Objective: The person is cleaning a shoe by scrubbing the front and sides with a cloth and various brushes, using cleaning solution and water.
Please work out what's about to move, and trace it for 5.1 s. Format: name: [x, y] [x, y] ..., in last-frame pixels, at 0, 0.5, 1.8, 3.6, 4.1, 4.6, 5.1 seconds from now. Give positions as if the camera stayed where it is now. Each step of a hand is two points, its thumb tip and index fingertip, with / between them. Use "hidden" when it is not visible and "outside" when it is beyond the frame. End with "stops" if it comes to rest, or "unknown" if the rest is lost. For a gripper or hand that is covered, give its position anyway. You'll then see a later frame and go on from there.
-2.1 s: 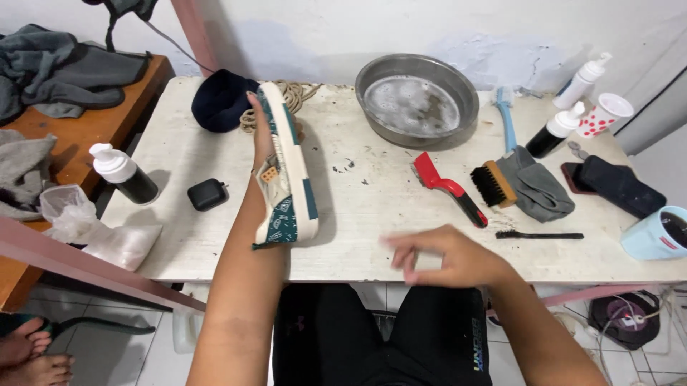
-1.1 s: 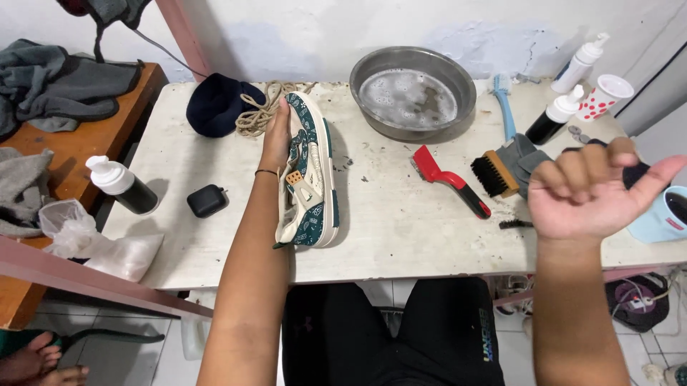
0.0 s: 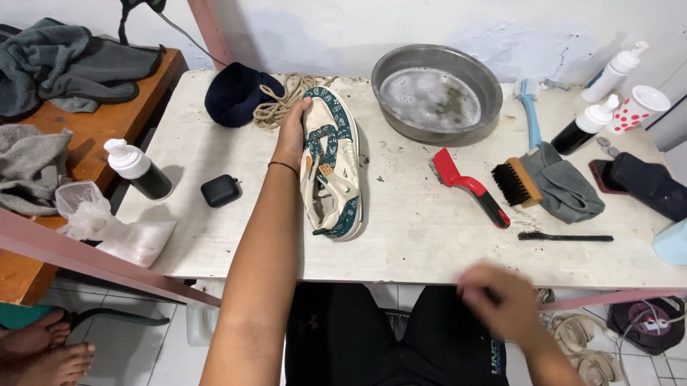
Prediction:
left hand: [310, 100]/[317, 106] [315, 102]/[307, 117] [302, 104]/[304, 119] [277, 99]/[289, 101] [280, 98]/[297, 100] [283, 97]/[300, 97] [279, 86]/[295, 81]
right hand: [467, 289]/[460, 288] [444, 340]/[493, 314] outside/[202, 351] unknown

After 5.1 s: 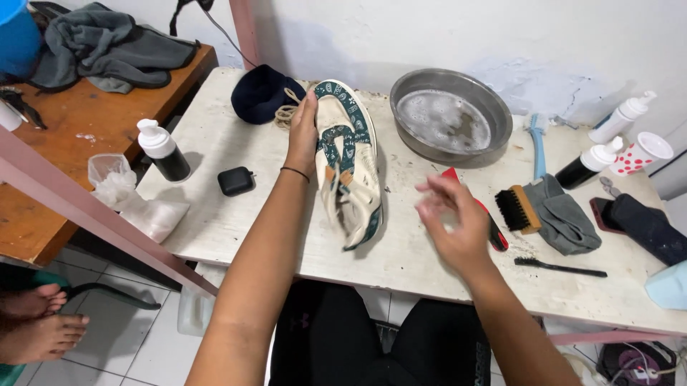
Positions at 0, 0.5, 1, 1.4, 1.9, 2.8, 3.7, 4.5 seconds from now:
cream and teal patterned sneaker: [348, 163] [330, 168] [337, 172] [356, 157] [365, 121] [393, 127] [356, 123] [379, 132]
left hand: [309, 90]/[323, 87] [300, 91]/[338, 87] [308, 97]/[331, 85] [328, 96]/[321, 83] [384, 117]/[344, 114] [392, 142]/[398, 151] [369, 117]/[335, 123] [380, 137]/[353, 105]
right hand: [418, 209]/[424, 181] [370, 225]/[364, 187] [372, 215]/[367, 192] [402, 181]/[393, 169] [413, 173]/[409, 162] [382, 204]/[382, 170] [377, 198]/[379, 157] [355, 170]/[368, 143]

